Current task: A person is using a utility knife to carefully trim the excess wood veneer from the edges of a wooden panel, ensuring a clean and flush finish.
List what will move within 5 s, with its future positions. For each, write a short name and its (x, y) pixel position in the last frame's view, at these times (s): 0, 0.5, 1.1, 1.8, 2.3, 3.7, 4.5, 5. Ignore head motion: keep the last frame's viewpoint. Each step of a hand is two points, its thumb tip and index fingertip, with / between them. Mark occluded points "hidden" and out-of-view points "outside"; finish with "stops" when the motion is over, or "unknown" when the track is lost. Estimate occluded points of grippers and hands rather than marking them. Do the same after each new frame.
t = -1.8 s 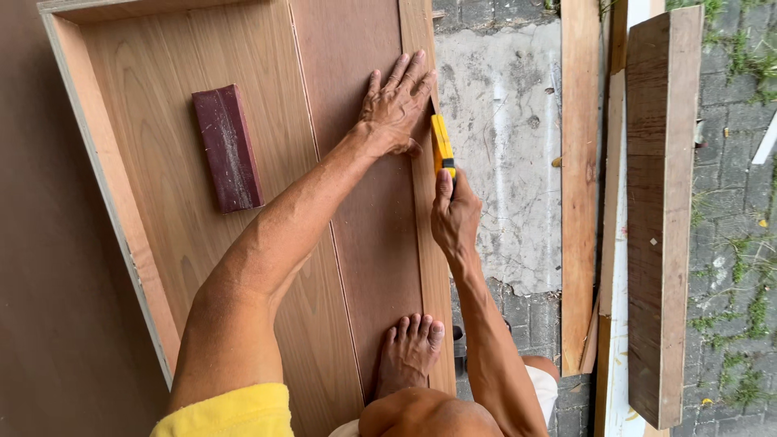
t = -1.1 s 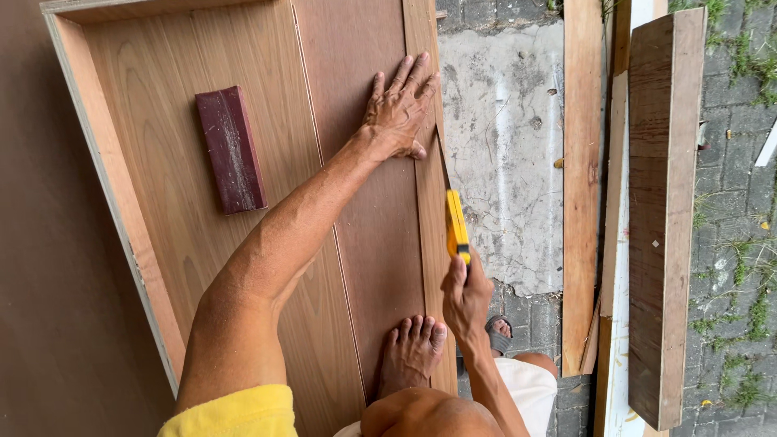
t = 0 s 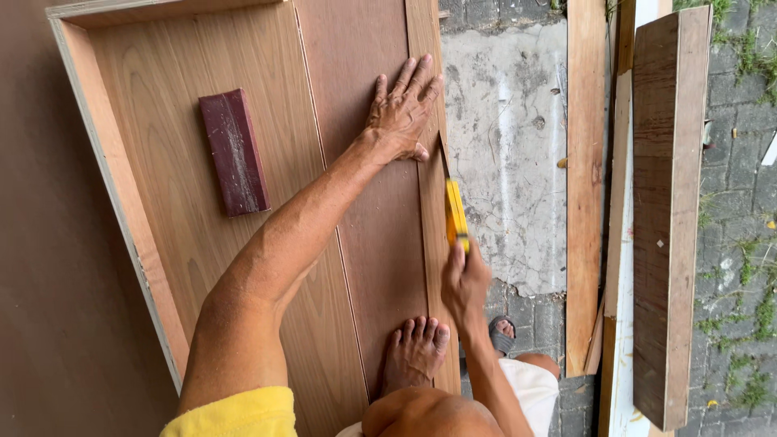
yellow and black hand saw: (455, 210) (453, 198) (445, 176) (458, 196) stops
long narrow wood veneer strip: (432, 204) (432, 204) (432, 204) (432, 204) (432, 204) (446, 313) (446, 305) (446, 266)
left hand: (428, 163)/(440, 73) (427, 162)/(439, 72) (426, 160)/(438, 73) (429, 159)/(441, 74) (430, 159)/(437, 80) (445, 299)/(439, 251) (437, 302)/(430, 246) (445, 277)/(431, 213)
right hand: (458, 243)/(447, 242) (457, 238)/(447, 248) (450, 215)/(448, 202) unknown

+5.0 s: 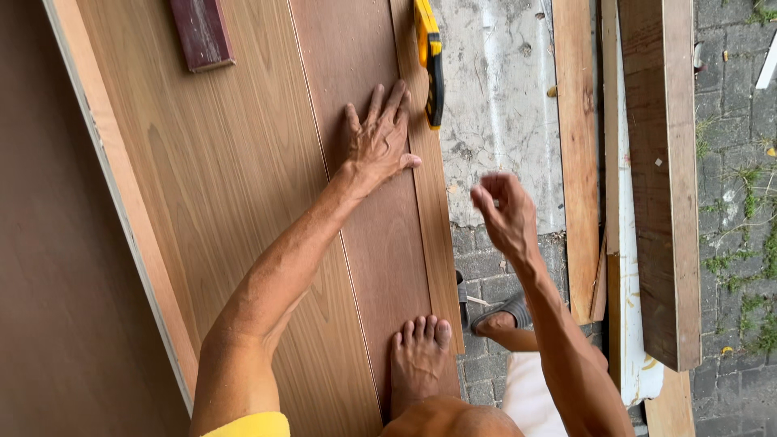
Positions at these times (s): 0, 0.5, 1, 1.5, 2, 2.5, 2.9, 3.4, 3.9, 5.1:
yellow and black hand saw: (429, 46) (427, 29) (442, 97) (443, 103) (445, 125) (447, 129) (446, 135) (448, 132) (445, 125) (440, 126)
left hand: (426, 169)/(407, 92) (423, 141)/(408, 50) (420, 146)/(406, 45) stops
right hand: (476, 192)/(483, 189) (425, 61)/(425, 44) (447, 123)/(440, 113) (448, 130)/(432, 150) (450, 154)/(439, 151) (451, 156)/(438, 159) (451, 165)/(438, 170) (451, 164)/(438, 172) (449, 150)/(435, 169) (445, 151)/(435, 169)

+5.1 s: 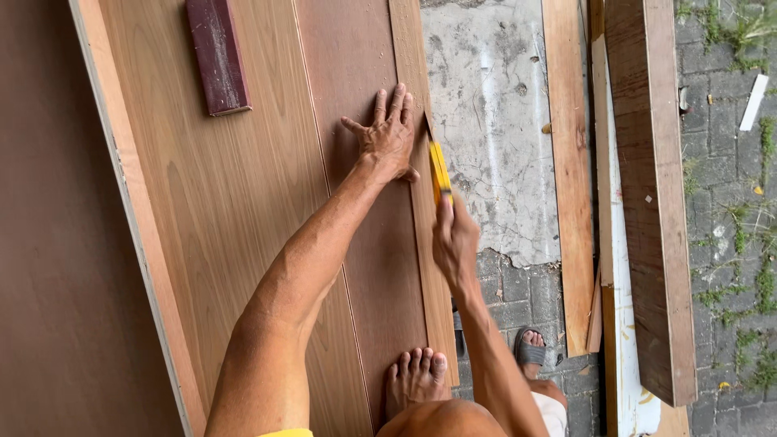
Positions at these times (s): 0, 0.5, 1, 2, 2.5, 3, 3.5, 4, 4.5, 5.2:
yellow and black hand saw: (439, 170) (443, 197) (447, 227) (453, 265) (457, 286) (446, 224) (444, 225) (447, 239) (452, 271) (457, 298)
left hand: (417, 184)/(406, 100) (420, 185)/(408, 96) (421, 186)/(408, 94) (422, 187)/(407, 94) (423, 185)/(407, 90) (428, 218)/(417, 142) (421, 206)/(417, 143) (429, 220)/(418, 141) stops
right hand: (444, 198)/(434, 212) (448, 231)/(437, 239) (451, 262)/(438, 264) (458, 301)/(450, 285) (465, 322)/(460, 301) (452, 255)/(441, 252) (451, 255)/(440, 264) (455, 269)/(444, 277) (459, 303)/(445, 310) (466, 332)/(454, 336)

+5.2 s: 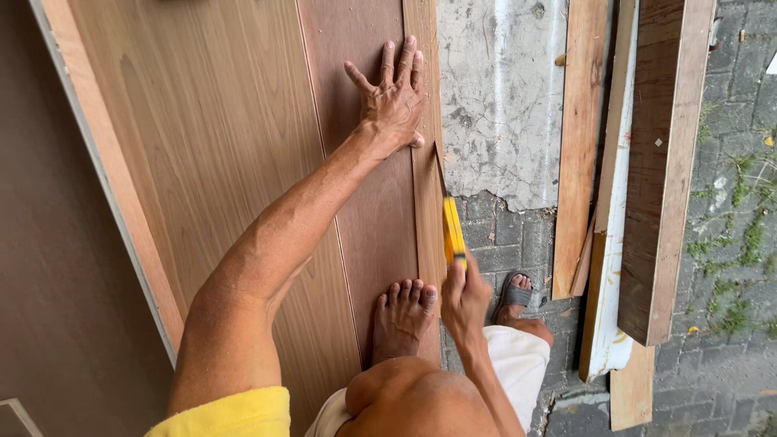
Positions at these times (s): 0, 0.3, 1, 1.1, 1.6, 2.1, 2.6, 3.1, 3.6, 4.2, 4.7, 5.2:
yellow and black hand saw: (453, 229) (455, 250) (453, 225) (456, 256) (458, 274) (459, 285) (460, 293) (457, 246) (460, 264) (454, 227) (453, 239) (451, 229)
left hand: (429, 154)/(417, 51) (441, 151)/(418, 49) (421, 197)/(424, 115) (420, 195)/(422, 114) (429, 196)/(426, 110) (427, 195)/(426, 109) (428, 199)/(427, 124) (421, 228)/(425, 149) (429, 222)/(425, 133) (429, 200)/(428, 132) (425, 210)/(425, 131) (426, 206)/(428, 131)
right hand: (460, 263)/(447, 268) (462, 286)/(451, 277) (459, 264)/(455, 239) (463, 296)/(459, 268) (464, 312)/(454, 295) (465, 322)/(460, 297) (467, 332)/(458, 310) (466, 283)/(455, 261) (468, 299)/(453, 288) (460, 262)/(447, 252) (459, 272)/(447, 269) (457, 263)/(447, 255)

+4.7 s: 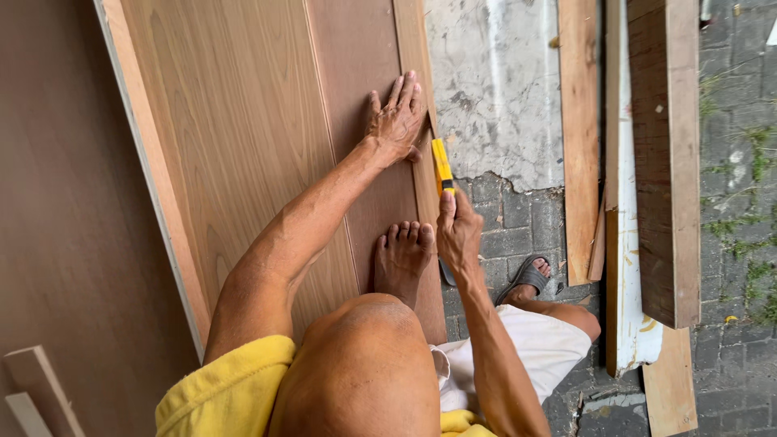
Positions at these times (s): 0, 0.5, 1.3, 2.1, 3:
yellow and black hand saw: (442, 165) (441, 160) (452, 229) (444, 179) (444, 178)
left hand: (421, 164)/(417, 84) (423, 160)/(420, 84) (427, 165)/(427, 84) (414, 159)/(432, 101) (425, 167)/(434, 103)
right hand: (448, 194)/(439, 200) (447, 190)/(439, 190) (458, 261)/(453, 248) (451, 208)/(444, 218) (450, 204)/(441, 210)

